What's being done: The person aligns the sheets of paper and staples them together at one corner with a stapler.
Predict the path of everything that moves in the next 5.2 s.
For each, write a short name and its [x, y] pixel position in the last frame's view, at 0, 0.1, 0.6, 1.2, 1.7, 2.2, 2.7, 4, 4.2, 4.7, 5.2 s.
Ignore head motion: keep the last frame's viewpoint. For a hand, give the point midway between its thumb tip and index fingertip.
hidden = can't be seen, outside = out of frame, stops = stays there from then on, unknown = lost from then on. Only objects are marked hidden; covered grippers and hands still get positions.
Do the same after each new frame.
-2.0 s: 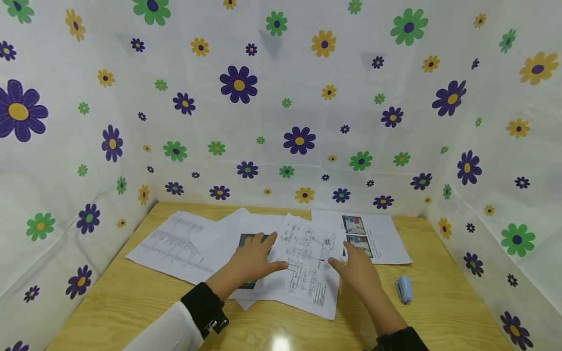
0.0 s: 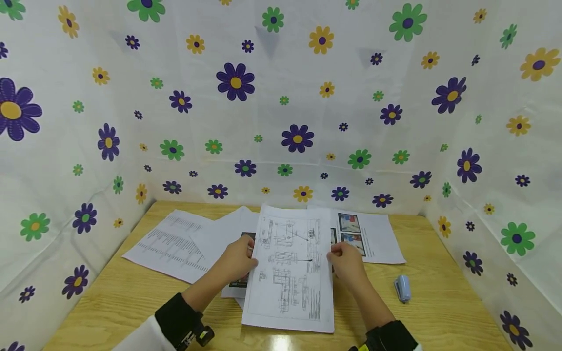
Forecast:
sheet with technical drawing: [292, 265] [290, 270] [283, 287] [281, 293] [281, 293] [286, 293] stops
sheet with three photos: [357, 236] [357, 236] [357, 236] [357, 236] [357, 236] [357, 236] [357, 236] [352, 235] [354, 236] [357, 227] [366, 204]
left hand: [250, 248] [248, 253] [243, 268] [241, 269] [245, 272] [280, 240] [300, 227] [299, 222] [299, 222] [301, 218] [301, 206]
right hand: [317, 247] [315, 249] [308, 261] [308, 267] [308, 265] [339, 239] [371, 235] [382, 239] [385, 239] [389, 236] [396, 220]

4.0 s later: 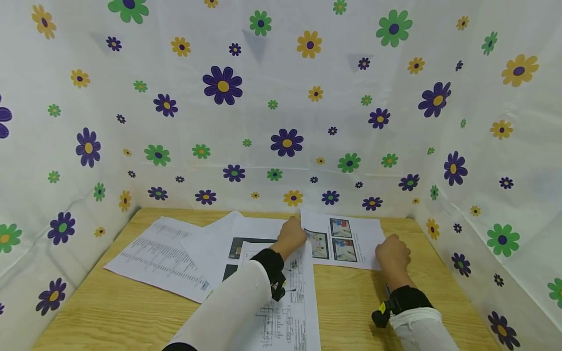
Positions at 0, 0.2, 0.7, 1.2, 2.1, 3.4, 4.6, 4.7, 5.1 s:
sheet with three photos: [342, 240] [345, 241] [348, 231] [356, 208] [302, 209] [275, 265] [270, 298] stops
left hand: [290, 226] [290, 227] [291, 223] [291, 210] [273, 217] [239, 241] [234, 282] [233, 282] [230, 276]
right hand: [372, 242] [375, 242] [380, 239] [386, 223] [327, 236] [300, 247] [297, 286] [297, 286] [297, 279]

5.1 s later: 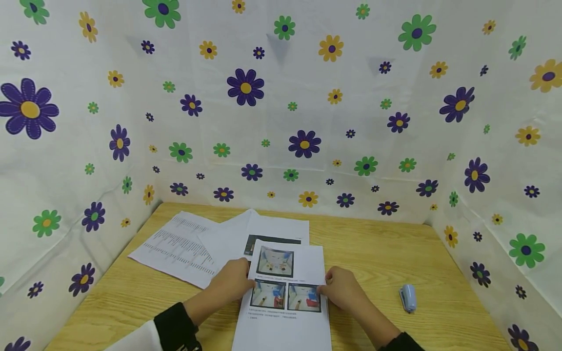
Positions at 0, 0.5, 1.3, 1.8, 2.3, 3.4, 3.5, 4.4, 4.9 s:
sheet with two dark pictures: [275, 238] [275, 238] [275, 238] [275, 238] [273, 239] [267, 234] [267, 230] [269, 216] [275, 203]
left hand: [245, 271] [247, 272] [239, 239] [238, 239] [236, 237] [235, 226] [234, 222] [235, 195] [234, 180]
right hand: [311, 279] [311, 276] [301, 230] [297, 234] [296, 234] [294, 230] [293, 228] [298, 202] [302, 192]

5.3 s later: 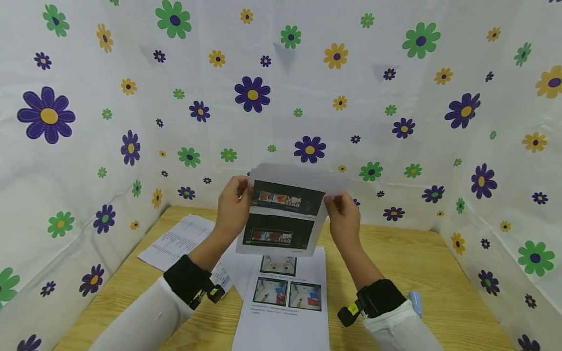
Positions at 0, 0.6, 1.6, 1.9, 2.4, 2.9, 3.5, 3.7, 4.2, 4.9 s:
sheet with two dark pictures: [284, 212] [289, 235] [285, 270] [284, 278] [284, 288] [283, 292] [285, 295] [285, 295] [284, 296] [295, 298]
left hand: [245, 184] [249, 205] [249, 239] [249, 248] [249, 256] [248, 260] [248, 261] [247, 262] [247, 263] [255, 268]
right hand: [316, 196] [320, 212] [313, 241] [310, 250] [309, 257] [308, 262] [309, 264] [309, 266] [312, 268] [319, 268]

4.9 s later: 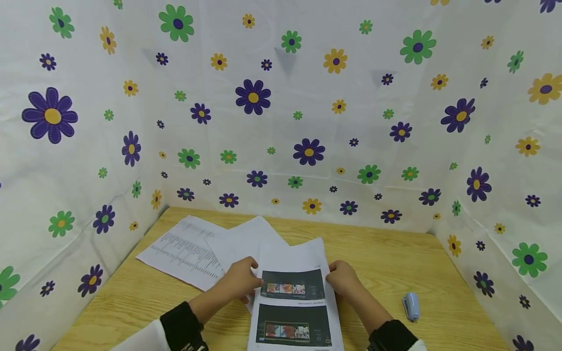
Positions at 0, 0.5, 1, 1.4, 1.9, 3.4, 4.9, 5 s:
sheet with two dark pictures: [293, 299] [303, 309] stops
blank white sheet: [250, 249] [250, 249] [250, 249] [250, 249] [250, 249] [250, 249] [261, 255] [261, 255]
sheet with printed text: [187, 253] [187, 253] [187, 253] [187, 253] [187, 253] [191, 247] [197, 244] [198, 243]
left hand: [255, 269] [263, 280] [261, 279] [260, 279] [237, 260] [214, 253] [219, 248] [218, 247]
right hand: [318, 269] [324, 274] [325, 271] [324, 271] [302, 249] [273, 249] stops

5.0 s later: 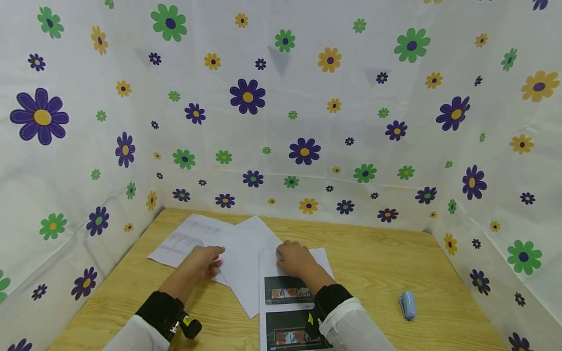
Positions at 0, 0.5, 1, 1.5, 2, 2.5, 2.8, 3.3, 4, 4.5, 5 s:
blank white sheet: [249, 257] [249, 257] [249, 257] [254, 254] [258, 253] [251, 254] [249, 254] [247, 246] [250, 237] [252, 212] [280, 230]
sheet with printed text: [193, 244] [195, 242] [199, 242] [206, 244] [209, 246] [195, 246] stops
left hand: [214, 248] [212, 247] [220, 253] [230, 250] [236, 238] [234, 246] [222, 249] [214, 240] [217, 224] [216, 203] [239, 215]
right hand: [270, 251] [270, 251] [269, 252] [270, 253] [269, 253] [270, 251] [270, 249] [271, 233] [275, 223] [278, 208] [305, 212]

